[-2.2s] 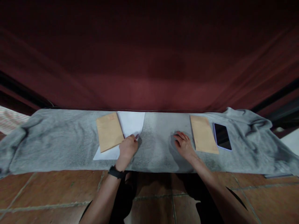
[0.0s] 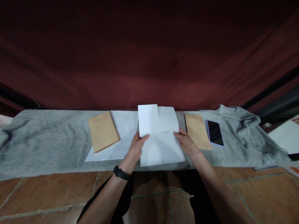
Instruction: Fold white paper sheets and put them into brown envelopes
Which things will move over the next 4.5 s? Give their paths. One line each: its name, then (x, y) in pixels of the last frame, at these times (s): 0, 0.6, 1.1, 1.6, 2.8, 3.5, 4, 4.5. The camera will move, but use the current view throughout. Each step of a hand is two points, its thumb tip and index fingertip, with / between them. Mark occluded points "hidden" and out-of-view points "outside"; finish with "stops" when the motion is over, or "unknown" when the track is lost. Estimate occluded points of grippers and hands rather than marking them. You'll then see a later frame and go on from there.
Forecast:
creased white paper sheet with a tear: (160, 135) (112, 139) (63, 143) stops
smooth white paper sheet: (122, 134) (122, 134) (122, 134) (122, 134) (155, 134) stops
right hand: (173, 134)/(172, 130) (162, 135)/(161, 135) (161, 136)/(160, 136) (163, 139)/(160, 139) (166, 138)/(165, 136) (163, 135)/(165, 126) (161, 141)/(164, 130) (166, 140)/(169, 130)

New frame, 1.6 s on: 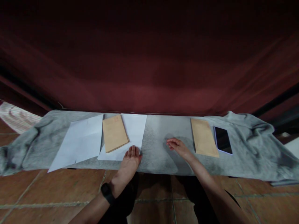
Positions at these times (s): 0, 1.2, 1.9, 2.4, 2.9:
smooth white paper sheet: (130, 136) (162, 137) stops
left hand: (137, 157)/(137, 150) (174, 156)/(171, 147) (167, 150)/(166, 139) (159, 145)/(155, 136) (159, 147)/(156, 136)
right hand: (169, 143)/(166, 143) (172, 142)/(170, 140) (169, 139)/(171, 130) (167, 144)/(170, 134) (171, 144)/(175, 135)

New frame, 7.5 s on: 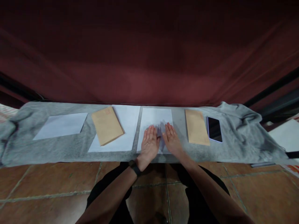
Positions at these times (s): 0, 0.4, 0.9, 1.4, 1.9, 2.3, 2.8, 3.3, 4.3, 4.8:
left hand: (157, 139)/(156, 127) (159, 141)/(160, 131) (159, 141)/(153, 130) (159, 127)/(159, 119) (153, 120)/(150, 113) (158, 119)/(158, 113) (154, 117)/(149, 110) (159, 132)/(159, 123) (144, 150)/(153, 140) (139, 141)/(148, 134)
right hand: (163, 135)/(165, 125) (159, 139)/(161, 130) (166, 138)/(171, 128) (158, 123)/(157, 118) (165, 121)/(168, 115) (162, 120)/(161, 115) (161, 121)/(166, 115) (162, 130)/(162, 122) (180, 145)/(170, 134) (179, 145)/(170, 134)

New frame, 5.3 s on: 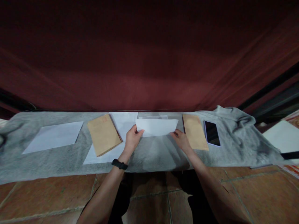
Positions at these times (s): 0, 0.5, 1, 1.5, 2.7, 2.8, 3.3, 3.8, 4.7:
left hand: (143, 131)/(143, 128) (143, 133)/(137, 122) (143, 134)/(137, 122) (143, 135)/(140, 123) (160, 138)/(156, 129) (158, 138)/(152, 129) (154, 139)/(148, 130) (157, 140)/(157, 132) (153, 137)/(146, 130)
right hand: (172, 133)/(170, 133) (169, 132)/(170, 131) (170, 133)/(171, 128) (153, 140)/(153, 132) (164, 138)/(165, 129) (165, 137)/(168, 129) (169, 134)/(171, 130) (161, 133)/(161, 127) (168, 133)/(170, 128)

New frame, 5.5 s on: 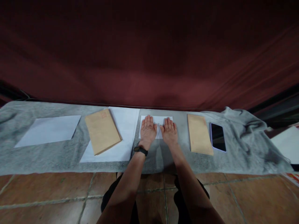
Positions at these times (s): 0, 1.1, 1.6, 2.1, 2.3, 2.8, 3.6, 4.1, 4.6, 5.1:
left hand: (155, 125)/(151, 117) (159, 143)/(159, 131) (162, 147)/(155, 134) (156, 146)/(146, 133) (155, 146)/(145, 134) (158, 141)/(155, 131) (157, 127)/(154, 119) (156, 129)/(149, 121) (156, 131)/(152, 122) (159, 131)/(159, 122)
right hand: (162, 126)/(166, 120) (159, 138)/(159, 129) (163, 141)/(166, 130) (168, 142)/(172, 131) (168, 142)/(173, 131) (169, 137)/(170, 128) (161, 131)/(163, 124) (168, 132)/(172, 124) (171, 131)/(173, 123) (161, 131)/(163, 124)

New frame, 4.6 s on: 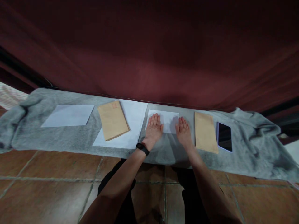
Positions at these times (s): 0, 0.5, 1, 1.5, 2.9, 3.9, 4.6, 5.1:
smooth white paper sheet: (164, 121) (164, 121) (164, 121) (164, 121) (166, 119) (171, 131) (170, 131) (167, 126)
left hand: (162, 125)/(159, 116) (166, 125)/(165, 117) (164, 127)/(157, 117) (159, 128)/(154, 119) (160, 125)/(157, 120) (157, 117)/(160, 116) (159, 125)/(160, 115) (155, 125)/(151, 114)
right hand: (177, 126)/(179, 119) (167, 125)/(169, 119) (172, 127)/(177, 119) (177, 128)/(181, 121) (170, 131)/(168, 121) (181, 126)/(180, 126) (180, 126)/(179, 124) (176, 130)/(176, 128)

